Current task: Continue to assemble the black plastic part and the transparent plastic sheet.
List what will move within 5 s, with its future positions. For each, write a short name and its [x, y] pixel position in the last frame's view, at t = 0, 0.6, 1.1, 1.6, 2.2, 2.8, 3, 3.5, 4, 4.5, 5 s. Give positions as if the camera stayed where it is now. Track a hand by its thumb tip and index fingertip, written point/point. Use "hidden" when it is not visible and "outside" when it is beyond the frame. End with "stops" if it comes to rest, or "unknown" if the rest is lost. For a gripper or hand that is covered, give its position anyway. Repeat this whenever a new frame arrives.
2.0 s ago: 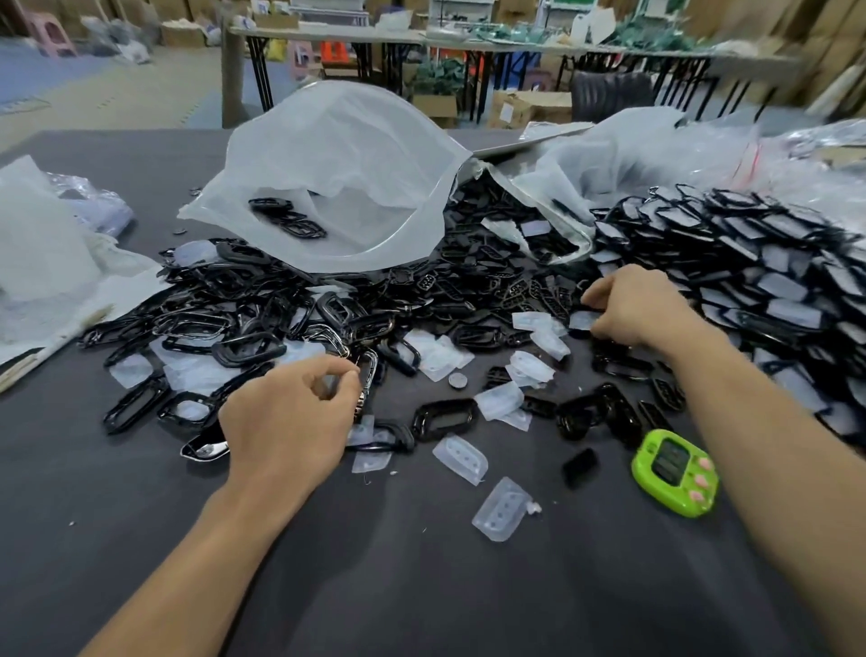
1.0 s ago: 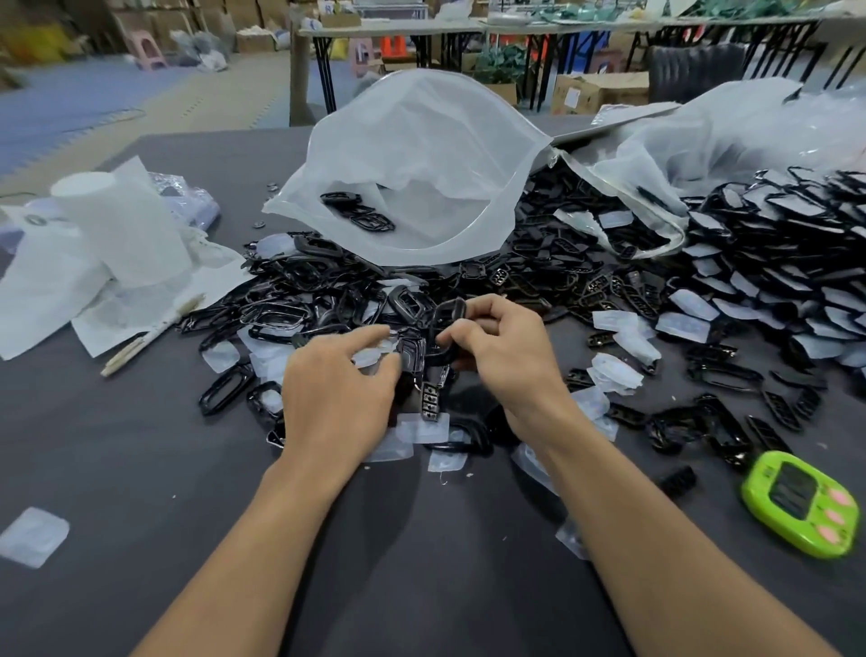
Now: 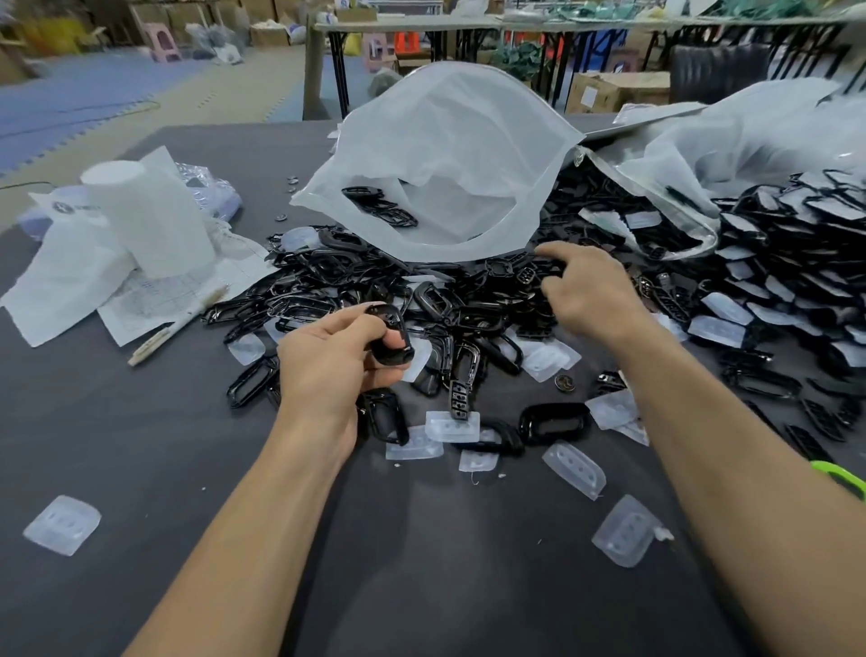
black plastic oval frame: [390, 335] [417, 341] [427, 334] [439, 308] [429, 326] [429, 319] [437, 316] [425, 315] [432, 330] [455, 373] [461, 345]
black plastic insert: hidden [469, 300] [449, 333] [450, 316] [449, 317] [444, 327] [447, 317] [431, 344] [450, 332] [469, 320] [465, 306]
left hand: [381, 328]/[395, 318] [412, 336]/[417, 318] [423, 336]/[432, 323] [417, 338]/[424, 318] [417, 336]/[418, 316] [419, 319]/[418, 303] [423, 324]/[432, 304] [413, 321]/[421, 300] [420, 324]/[424, 308] [442, 363]/[450, 351] [420, 338]/[435, 325]
right hand: [556, 280]/[536, 248] [478, 296]/[481, 295] [457, 316]/[468, 330] [466, 325]/[465, 319] [463, 328]/[459, 314] [457, 327]/[453, 327] [458, 324]/[459, 325] [427, 358]/[428, 343] [457, 353]/[463, 340] [452, 351]/[465, 335] [462, 327]/[468, 310]

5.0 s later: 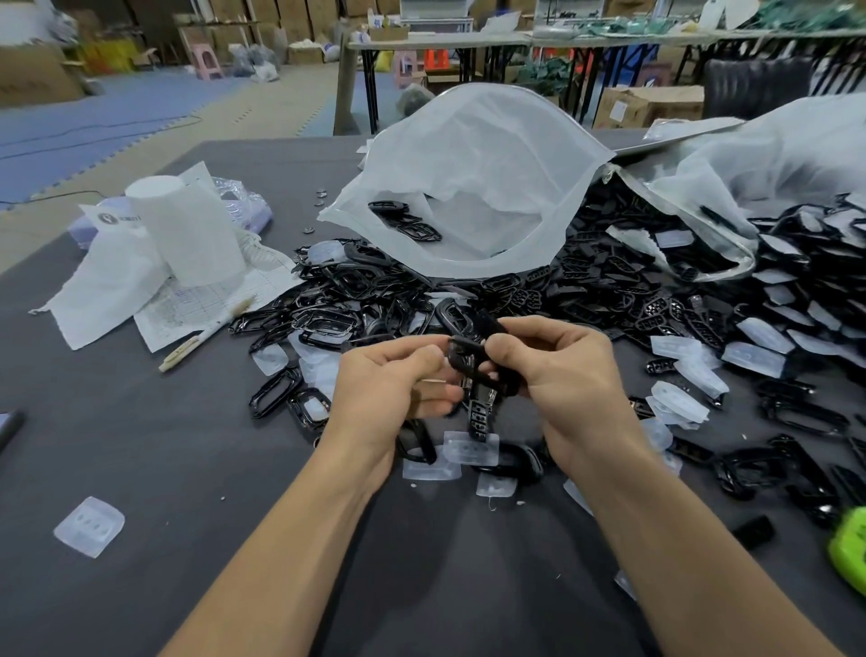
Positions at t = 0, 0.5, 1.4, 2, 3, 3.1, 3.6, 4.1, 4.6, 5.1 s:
black plastic oval frame: [482, 366] [461, 355] [453, 344] [452, 344] [453, 337] [454, 337] [462, 341] [430, 369] [435, 372] [448, 378]
black plastic insert: [487, 326] [465, 356] [453, 344] [452, 344] [450, 336] [452, 336] [462, 341] [433, 370] [438, 375] [448, 378]
transparent plastic sheet: hidden hidden hidden hidden hidden hidden hidden [534, 359] [507, 363] [473, 367]
left hand: [440, 356]/[456, 344] [445, 357]/[449, 332] [440, 359]/[445, 354] [438, 351]/[450, 359] [449, 344]/[463, 335] [458, 349]/[466, 332] [464, 331]/[472, 360] [435, 360]/[437, 355] [441, 360]/[442, 351] [461, 371]/[472, 359]
right hand: [483, 348]/[490, 330] [480, 337]/[448, 355] [462, 359]/[457, 351] [452, 357]/[459, 361] [475, 336]/[457, 345] [471, 340]/[460, 347] [469, 348]/[470, 349] [540, 358]/[540, 359] [556, 340]/[541, 339] [471, 336]/[467, 348]

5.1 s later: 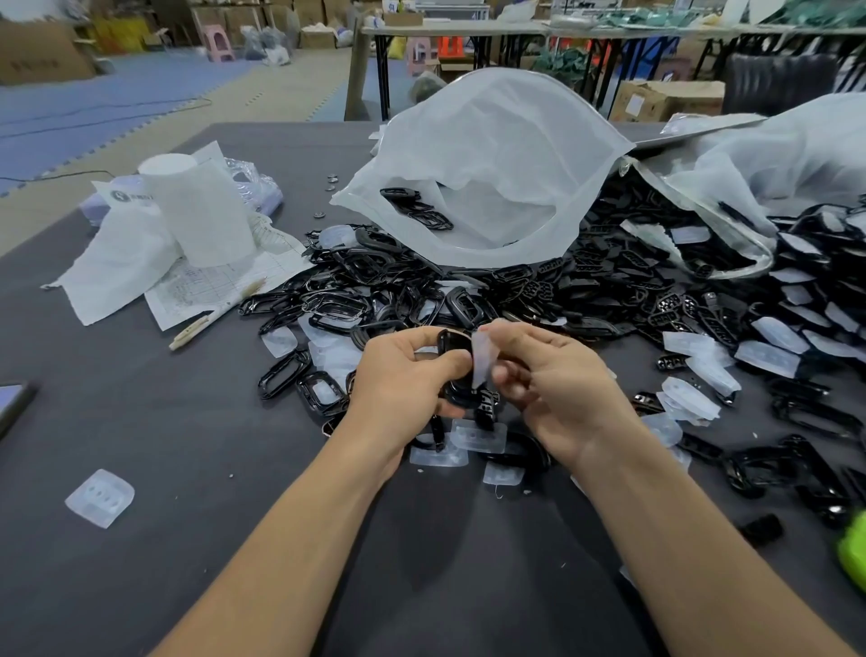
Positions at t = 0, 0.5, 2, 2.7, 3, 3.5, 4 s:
black plastic oval frame: [456, 367] [452, 364] [463, 364] [471, 360] [461, 352] [462, 351] [467, 345]
transparent plastic sheet: [482, 356] [474, 355] [463, 346] [468, 356] [460, 341] stops
left hand: [469, 360]/[481, 349] [476, 352]/[477, 344] [472, 347]/[486, 344] [455, 336]/[500, 340] [456, 355]/[483, 331] [447, 347]/[471, 337] [450, 340]/[459, 321]
right hand: [481, 325]/[477, 337] [479, 340]/[479, 340] [464, 342]/[471, 345] [470, 355]/[485, 364] [462, 349]/[494, 359] [472, 358]/[473, 348] [477, 351]/[470, 335]

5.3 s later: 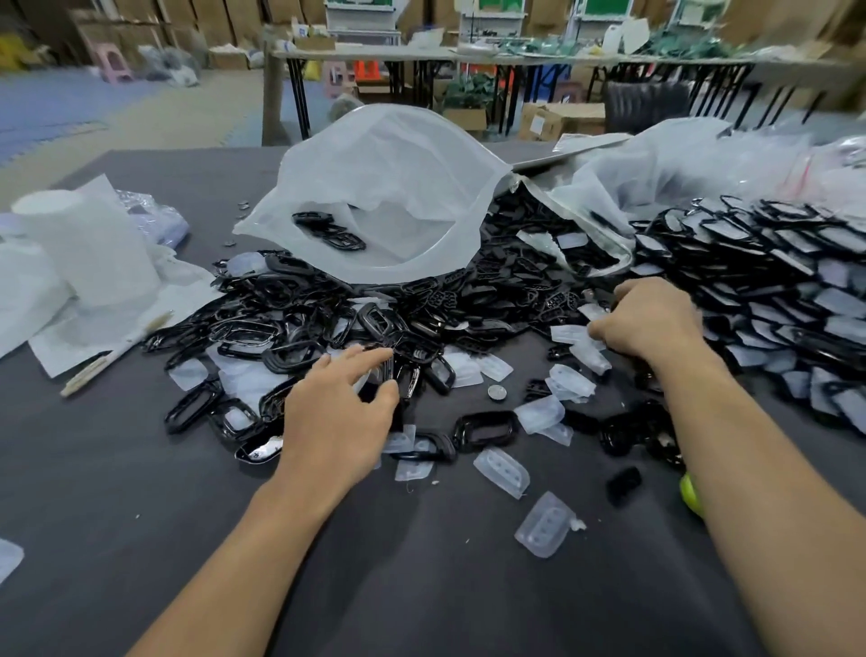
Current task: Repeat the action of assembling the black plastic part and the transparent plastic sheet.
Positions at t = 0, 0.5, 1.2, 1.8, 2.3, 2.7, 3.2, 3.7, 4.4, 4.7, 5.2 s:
black plastic oval frame: hidden hidden hidden hidden [373, 377] [352, 358] [344, 353] [378, 344] [364, 363] [370, 347] [378, 345]
black plastic insert: hidden hidden [453, 333] [430, 338] [416, 345] [394, 340] [369, 345] [388, 346] [377, 349] stops
transparent plastic sheet: hidden hidden [338, 364] [344, 374] [341, 456] stops
left hand: [389, 378]/[391, 346] [376, 385]/[388, 367] [336, 345]/[312, 315] [350, 341]/[342, 330] [376, 387]/[385, 359] [344, 345]/[356, 337] [340, 338]/[344, 327] [376, 360]/[382, 334] [360, 355]/[349, 339] [357, 348]/[355, 335] [367, 344]/[371, 339]
right hand: [599, 332]/[609, 313] [483, 344]/[456, 317] [459, 332]/[449, 331] [435, 325]/[423, 329] [415, 334]/[403, 323] [405, 334]/[408, 328] [386, 338]/[384, 349] [399, 343]/[387, 350] [384, 348]/[381, 352] [377, 348]/[370, 348] [398, 349]/[385, 355]

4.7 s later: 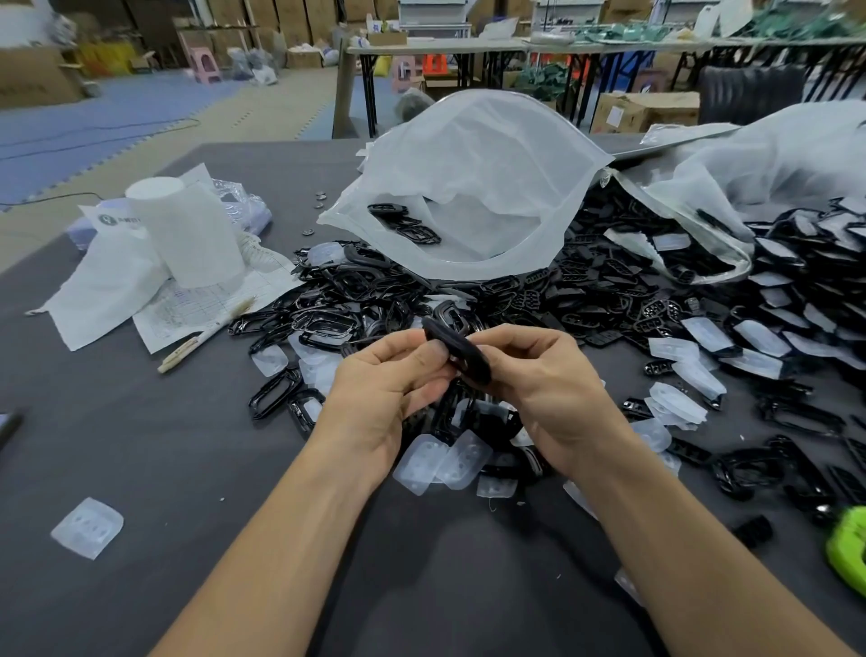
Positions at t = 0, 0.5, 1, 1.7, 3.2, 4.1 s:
black plastic oval frame: [457, 350] [467, 349] [458, 343] [454, 349] [403, 355] [455, 371]
black plastic insert: [461, 352] [467, 350] [458, 343] [454, 349] [404, 356] hidden
transparent plastic sheet: [421, 465] [421, 465] [421, 465] [421, 465] [422, 472] [462, 373]
left hand: [445, 350]/[440, 336] [457, 347]/[460, 342] [458, 357]/[461, 354] [446, 349]/[448, 334] [395, 357]/[397, 317] [460, 361]/[464, 336]
right hand: [465, 352]/[458, 351] [486, 354]/[474, 360] [470, 358]/[470, 366] [467, 362]/[469, 380] [444, 449]/[424, 451] [452, 359]/[459, 358]

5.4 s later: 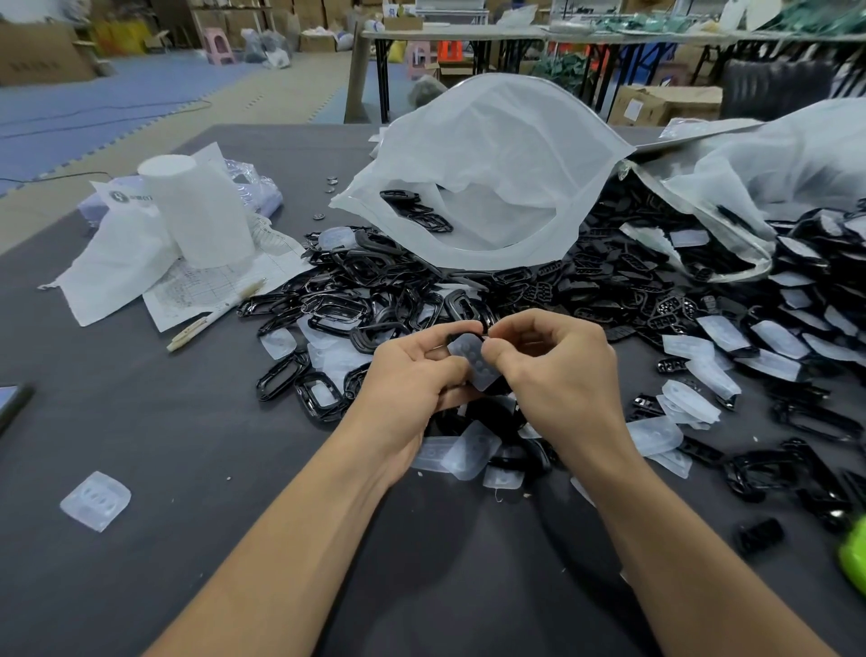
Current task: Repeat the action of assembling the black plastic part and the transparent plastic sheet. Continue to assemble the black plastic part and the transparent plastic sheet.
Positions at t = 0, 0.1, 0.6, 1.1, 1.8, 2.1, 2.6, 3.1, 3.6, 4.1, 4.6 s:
black plastic oval frame: [475, 363] [475, 364] [467, 360] [464, 355] [472, 350] [474, 360] [477, 361] [517, 342] hidden hidden hidden
transparent plastic sheet: [474, 360] [469, 359] [462, 349] [464, 353] [470, 349] [474, 358] [477, 360] [512, 342] hidden hidden hidden
left hand: [463, 375]/[482, 333] [467, 375]/[482, 334] [471, 366]/[479, 347] [452, 349]/[470, 341] [448, 347]/[466, 339] [457, 345]/[477, 344] [455, 344]/[484, 345] [451, 342]/[471, 367] [421, 353]/[440, 339] [415, 362]/[433, 352] [441, 362]/[483, 299]
right hand: [487, 339]/[487, 341] [486, 347]/[482, 344] [485, 357]/[473, 348] [478, 360]/[470, 350] [490, 350]/[473, 336] [497, 349]/[467, 341] [497, 352]/[469, 344] [523, 361]/[514, 326] [604, 330]/[580, 296] [548, 348]/[524, 331] [501, 327]/[496, 289]

